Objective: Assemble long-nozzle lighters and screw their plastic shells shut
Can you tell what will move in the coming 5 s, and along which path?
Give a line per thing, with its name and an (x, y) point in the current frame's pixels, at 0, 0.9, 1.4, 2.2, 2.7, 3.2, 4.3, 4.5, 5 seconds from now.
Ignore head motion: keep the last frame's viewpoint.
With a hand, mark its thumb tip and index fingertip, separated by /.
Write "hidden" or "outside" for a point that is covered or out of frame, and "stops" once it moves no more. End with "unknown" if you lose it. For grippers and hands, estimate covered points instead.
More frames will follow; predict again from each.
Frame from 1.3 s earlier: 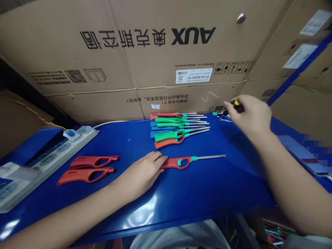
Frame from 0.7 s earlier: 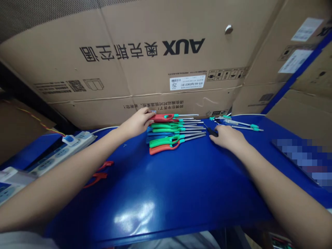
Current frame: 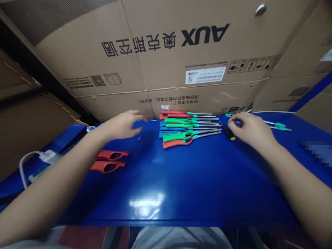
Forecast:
red lighter shell half (cover): (110, 154) (116, 146) (116, 144) (177, 171) (184, 160) (179, 153) stops
red lighter shell half (base): (110, 157) (116, 148) (116, 146) (181, 165) (186, 154) (195, 172) (183, 167) (182, 167) (176, 160)
left hand: (142, 128)/(147, 123) (109, 152)/(114, 148) (114, 150)/(115, 145) (176, 181)/(185, 170) (174, 164)/(179, 153) (175, 160)/(175, 151) (177, 171)/(180, 165) (176, 172)/(181, 159) (170, 164)/(175, 157)
right hand: (230, 123)/(230, 125) (216, 130)/(214, 132) (218, 129)/(215, 130) (187, 169)/(181, 160) (196, 151)/(198, 153) (202, 165)/(217, 167) (252, 125)/(256, 126) (253, 126)/(255, 126) (243, 114)/(244, 112)

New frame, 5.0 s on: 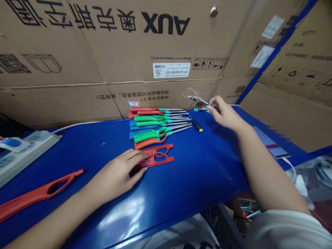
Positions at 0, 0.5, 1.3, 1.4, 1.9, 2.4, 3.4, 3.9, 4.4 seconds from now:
metal nozzle tube with green tip and wires: (206, 103) (180, 131) (173, 148) (173, 150) (174, 156) (176, 160) (173, 163) (172, 162) (166, 166)
left hand: (145, 168)/(150, 159) (146, 174)/(153, 164) (151, 158)/(154, 153) (150, 157)/(154, 153) (150, 165)/(152, 159) (149, 168)/(156, 164) (149, 169)/(152, 169) (148, 174)/(152, 168) (148, 175)/(155, 171)
right hand: (207, 108)/(208, 107) (181, 136)/(183, 134) (176, 150)/(175, 150) (175, 153)/(175, 152) (177, 158)/(176, 159) (179, 161)/(177, 164) (175, 163)/(181, 167) (174, 167)/(169, 165) (171, 166)/(169, 168)

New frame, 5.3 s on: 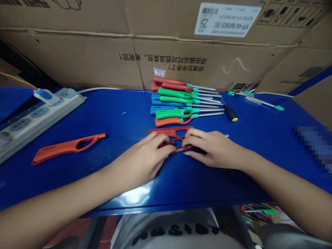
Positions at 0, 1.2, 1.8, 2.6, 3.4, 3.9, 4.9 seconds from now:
metal nozzle tube with green tip and wires: (188, 148) (185, 148) (204, 143) (208, 146) (209, 148) (207, 149) (195, 149)
green trigger piece: hidden hidden hidden hidden hidden (212, 110) (181, 147)
right hand: (188, 153)/(184, 148) (189, 155)/(186, 151) (238, 98)/(229, 92) (239, 100)/(241, 97) (241, 91)/(243, 90) (212, 112)/(214, 108) (191, 149)/(188, 151)

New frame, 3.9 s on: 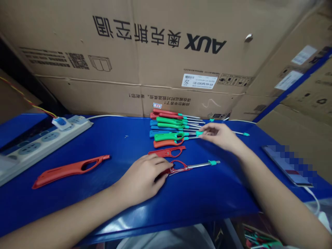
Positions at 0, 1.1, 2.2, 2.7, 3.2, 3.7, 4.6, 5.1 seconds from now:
metal nozzle tube with green tip and wires: (198, 165) (188, 166) hidden (199, 163) (200, 163) (202, 163) (214, 159) (211, 158)
green trigger piece: (199, 133) (177, 163) (174, 165) (178, 168) (180, 166) (184, 164) (179, 163) (176, 163)
small clear gas tank: hidden hidden hidden hidden (231, 130) (188, 131) (165, 155) (168, 156)
left hand: (166, 173)/(175, 168) (167, 174)/(173, 168) (168, 173)/(177, 163) (166, 178)/(180, 167) (166, 174)/(175, 166) (173, 165)/(175, 151) (168, 155)/(174, 156) (175, 161)/(171, 163)
right hand: (199, 135)/(201, 132) (185, 166)/(183, 169) (183, 173)/(182, 174) (205, 133)/(198, 126) (233, 135)/(228, 133) (193, 133)/(192, 134) (177, 176)/(180, 172) (178, 168)/(177, 169)

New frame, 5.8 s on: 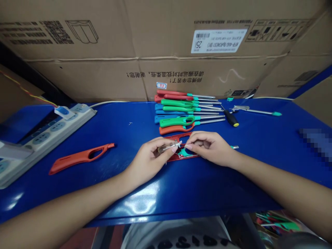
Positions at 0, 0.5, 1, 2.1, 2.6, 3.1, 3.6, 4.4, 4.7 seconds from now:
metal nozzle tube with green tip and wires: (233, 147) (233, 147) (233, 147) (233, 147) (233, 147) (233, 147) (233, 147) (200, 154) (222, 146)
small clear gas tank: (168, 147) (171, 150) (171, 151) (172, 154) (171, 152) (172, 154) (166, 153) (172, 158) (172, 159)
left hand: (178, 148)/(180, 146) (179, 153)/(181, 150) (180, 154)/(182, 151) (182, 157)/(186, 154) (181, 154)/(184, 151) (182, 155)/(185, 153) (176, 155)/(178, 150) (170, 162)/(169, 163) (170, 164)/(169, 164)
right hand: (186, 147)/(186, 149) (186, 150)/(186, 152) (186, 149)/(187, 152) (184, 150)/(187, 154) (185, 147)/(188, 151) (185, 148)/(186, 152) (185, 144)/(186, 145) (185, 147)/(185, 152) (189, 163)/(177, 161)

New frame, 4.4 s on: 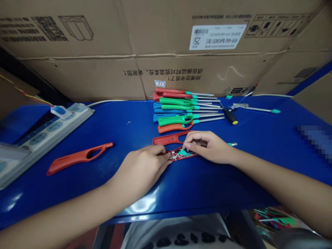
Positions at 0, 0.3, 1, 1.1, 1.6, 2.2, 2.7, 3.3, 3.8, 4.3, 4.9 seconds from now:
metal nozzle tube with green tip and wires: (199, 152) (221, 144) (221, 144) (221, 144) (202, 150) (205, 149) (197, 153) stops
left hand: (169, 161)/(169, 162) (169, 162)/(169, 162) (168, 160)/(167, 162) (168, 160)/(166, 162) (170, 161)/(170, 165) (172, 161)/(176, 154) (175, 161)/(181, 157) (173, 162)/(181, 159) (174, 162)/(180, 158) (174, 164)/(183, 160) (173, 162)/(183, 159)
right hand: (184, 145)/(185, 150) (188, 161)/(176, 160) (188, 165)/(174, 164) (188, 165)/(174, 163) (188, 149)/(179, 147) (199, 152)/(196, 150) (193, 155)/(191, 156) (193, 156)/(192, 158) (189, 158)/(186, 158) stops

